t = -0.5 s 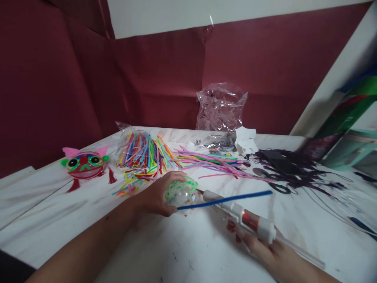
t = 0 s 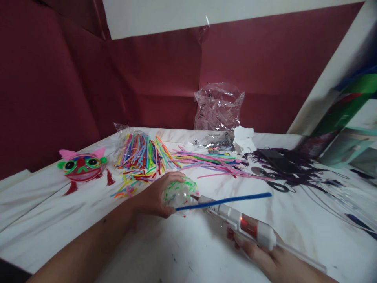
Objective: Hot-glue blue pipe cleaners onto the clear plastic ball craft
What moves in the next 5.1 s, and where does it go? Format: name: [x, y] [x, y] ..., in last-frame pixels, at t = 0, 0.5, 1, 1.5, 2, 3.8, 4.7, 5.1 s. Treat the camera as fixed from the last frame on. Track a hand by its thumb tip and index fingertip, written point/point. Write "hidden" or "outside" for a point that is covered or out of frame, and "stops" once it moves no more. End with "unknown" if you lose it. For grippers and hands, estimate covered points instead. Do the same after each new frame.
blue pipe cleaner: [224, 200] [225, 203] [226, 205] [226, 203] [225, 203] [231, 212] [228, 206] [225, 201]
white hot glue gun: [239, 222] [240, 215] [241, 214] [241, 214] [241, 213] hidden [241, 215] [241, 218]
right hand: [238, 236]/[231, 226] [239, 227]/[234, 238] [239, 226]/[236, 239] unknown

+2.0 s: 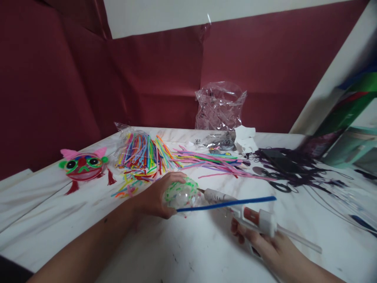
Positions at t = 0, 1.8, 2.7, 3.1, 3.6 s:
blue pipe cleaner: [226, 204] [233, 212] [229, 206] [226, 201] [225, 200]

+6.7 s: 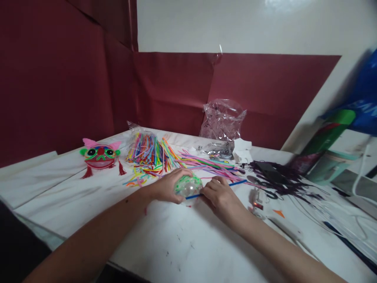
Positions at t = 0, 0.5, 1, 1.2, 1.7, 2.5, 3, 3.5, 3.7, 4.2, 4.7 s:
blue pipe cleaner: [216, 189] [212, 191] [214, 193] [214, 193] [214, 192] [207, 194] [208, 197] [208, 198] [208, 198] [209, 198] [203, 188]
left hand: [181, 199]/[194, 177] [182, 202]/[196, 179] [190, 205]/[198, 181] [189, 205]/[198, 181] [188, 204]/[198, 184] [193, 203]/[195, 183] [191, 205]/[194, 184] [192, 206]/[197, 184] [193, 202]/[197, 184] [192, 203]/[196, 186] [188, 192]/[189, 179]
right hand: [200, 193]/[200, 197] [203, 192]/[202, 199] [204, 194]/[203, 199] [205, 193]/[204, 197] [206, 193]/[205, 195] [201, 196]/[201, 198] [201, 197]/[200, 201] [202, 198]/[201, 203] [202, 198]/[201, 203] [203, 198]/[201, 203] [213, 179]/[212, 173]

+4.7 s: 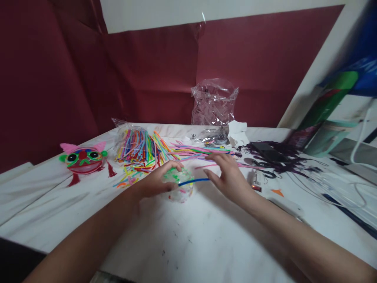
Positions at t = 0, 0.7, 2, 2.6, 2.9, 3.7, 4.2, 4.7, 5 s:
clear plastic ball with green specks: [178, 184] [178, 181] [186, 184] [184, 182] [186, 182] [185, 182] [184, 183] stops
blue pipe cleaner: [195, 180] [183, 165] [206, 175] [198, 176] [205, 171] [198, 174] [202, 178] [205, 185] [204, 189]
left hand: [179, 188]/[180, 173] [176, 172]/[175, 162] [188, 195]/[185, 170] [186, 186]/[186, 168] [188, 191]/[187, 166] [185, 189]/[183, 166] [183, 197]/[185, 168] [184, 201]/[188, 172] [183, 202]/[190, 173]
right hand: [205, 169]/[204, 163] [187, 192]/[186, 171] [190, 187]/[193, 174] [191, 184]/[194, 172] [191, 184]/[194, 172] [204, 174]/[202, 176] [204, 169]/[203, 168] [224, 152]/[223, 149] [246, 152]/[244, 151]

